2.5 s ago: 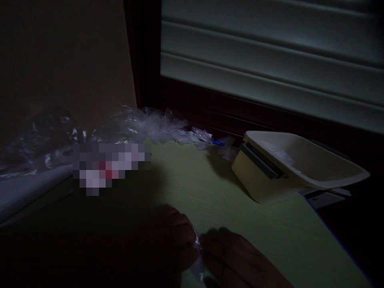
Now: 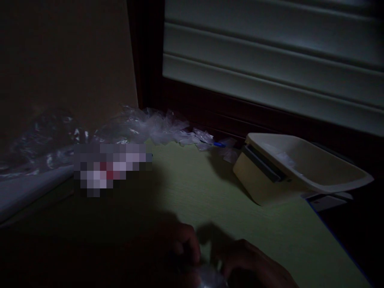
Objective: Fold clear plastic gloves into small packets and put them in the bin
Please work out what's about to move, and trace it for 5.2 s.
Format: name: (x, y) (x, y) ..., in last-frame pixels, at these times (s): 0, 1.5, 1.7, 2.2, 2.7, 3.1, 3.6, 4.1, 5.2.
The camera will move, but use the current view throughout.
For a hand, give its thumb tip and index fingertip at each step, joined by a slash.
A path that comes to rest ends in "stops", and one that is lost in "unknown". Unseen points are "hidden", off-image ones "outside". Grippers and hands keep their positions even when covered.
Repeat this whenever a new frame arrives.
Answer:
folded clear plastic glove packet: hidden (217, 279) (241, 254) (361, 158) (302, 142) (287, 154) (283, 156) (279, 159) (281, 160)
cream plastic bin with gray handles: (290, 170) (290, 170) (290, 170) (291, 163) (293, 161) (295, 161) (297, 161) (298, 161) (305, 158)

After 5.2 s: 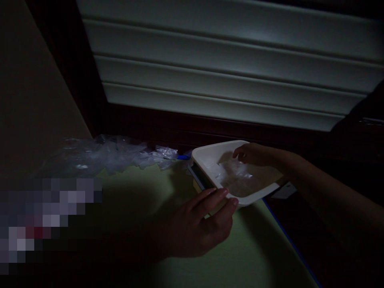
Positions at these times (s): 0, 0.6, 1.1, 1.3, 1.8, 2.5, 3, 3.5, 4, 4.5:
cream plastic bin with gray handles: (234, 173) (226, 188) stops
clear plastic glove: hidden hidden hidden hidden (159, 176) (115, 267) (114, 257) (116, 248) (107, 261) (119, 240)
left hand: (223, 226)/(232, 218) (183, 240)/(196, 222) (107, 264)/(118, 249) (109, 269)/(114, 257) (108, 271)/(114, 257) (115, 272)/(119, 256) (107, 245)/(110, 250) (92, 227)/(100, 232) (113, 269)/(119, 240) unknown
right hand: (231, 159)/(229, 155) (213, 153)/(210, 155) (152, 188)/(155, 178) (156, 177)/(159, 169) (158, 186)/(161, 178) (117, 269)/(112, 281) (113, 252)/(125, 267) (130, 236)/(136, 255) (105, 256)/(121, 263) (142, 227)/(148, 239)

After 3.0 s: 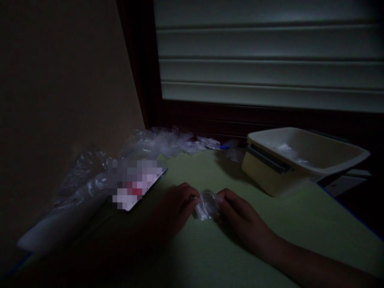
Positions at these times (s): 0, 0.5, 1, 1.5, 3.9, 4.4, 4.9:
clear plastic glove: (207, 206) (209, 199) (205, 206) (210, 193) (211, 210) (194, 188) (205, 219)
left hand: (195, 200)/(197, 203) (185, 184)/(188, 190) (203, 217)/(201, 198) unknown
right hand: (216, 197)/(218, 213) (226, 187)/(224, 206) (223, 193)/(220, 207) (234, 182)/(232, 195) (226, 199)/(229, 216) (221, 195)/(221, 200) (241, 188)/(239, 199)

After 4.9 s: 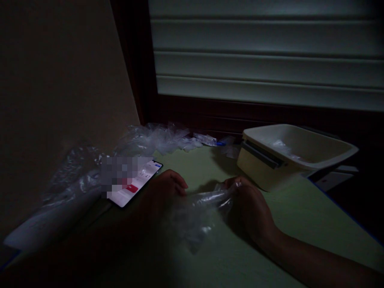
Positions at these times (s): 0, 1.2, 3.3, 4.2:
clear plastic glove: (199, 214) (191, 222) (208, 202) (204, 191)
right hand: (235, 183)/(233, 193) (214, 198)/(210, 193) (238, 175)/(237, 172) (205, 210)/(198, 196)

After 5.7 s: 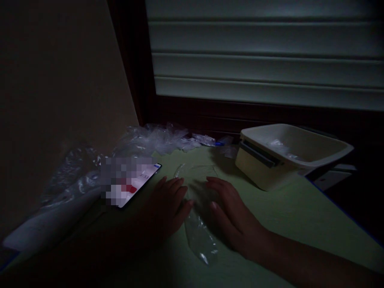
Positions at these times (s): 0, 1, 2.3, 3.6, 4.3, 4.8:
clear plastic glove: (198, 208) (203, 204) (205, 207) (206, 207) (208, 204) (215, 206)
left hand: (188, 200)/(189, 193) (186, 207)/(188, 189) (191, 217)/(197, 194) (188, 211)/(191, 189) (187, 208)/(193, 188) (187, 206)/(193, 188)
right hand: (210, 207)/(202, 190) (235, 258)/(213, 251) (206, 206)/(205, 184) (209, 205)/(208, 183) (232, 225)/(217, 213) (189, 273)/(186, 253)

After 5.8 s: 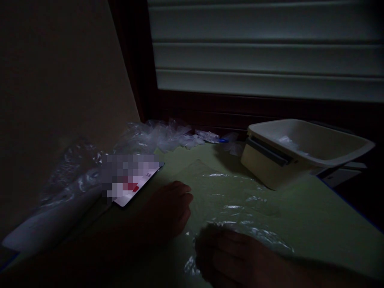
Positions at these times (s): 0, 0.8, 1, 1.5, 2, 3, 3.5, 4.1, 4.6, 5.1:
clear plastic glove: (225, 210) (231, 214) (231, 214) (229, 205) (229, 206) (228, 204) (228, 204) (228, 202) stops
left hand: (184, 206)/(190, 209) (192, 206)/(197, 208) (190, 207)/(196, 208) (178, 222)/(192, 223) (189, 223)/(188, 226) (191, 223)/(185, 228) (192, 222)/(190, 226) (191, 221)/(188, 227) (193, 220)/(191, 225) (189, 215)/(187, 223)
right hand: (204, 272)/(196, 268) (213, 285)/(198, 269) (210, 278)/(206, 272) (212, 254)/(205, 256) (221, 250)/(206, 253) (212, 238)/(197, 225) (209, 231)/(197, 223) (207, 231)/(198, 225) (210, 223)/(207, 235) (215, 218)/(212, 218)

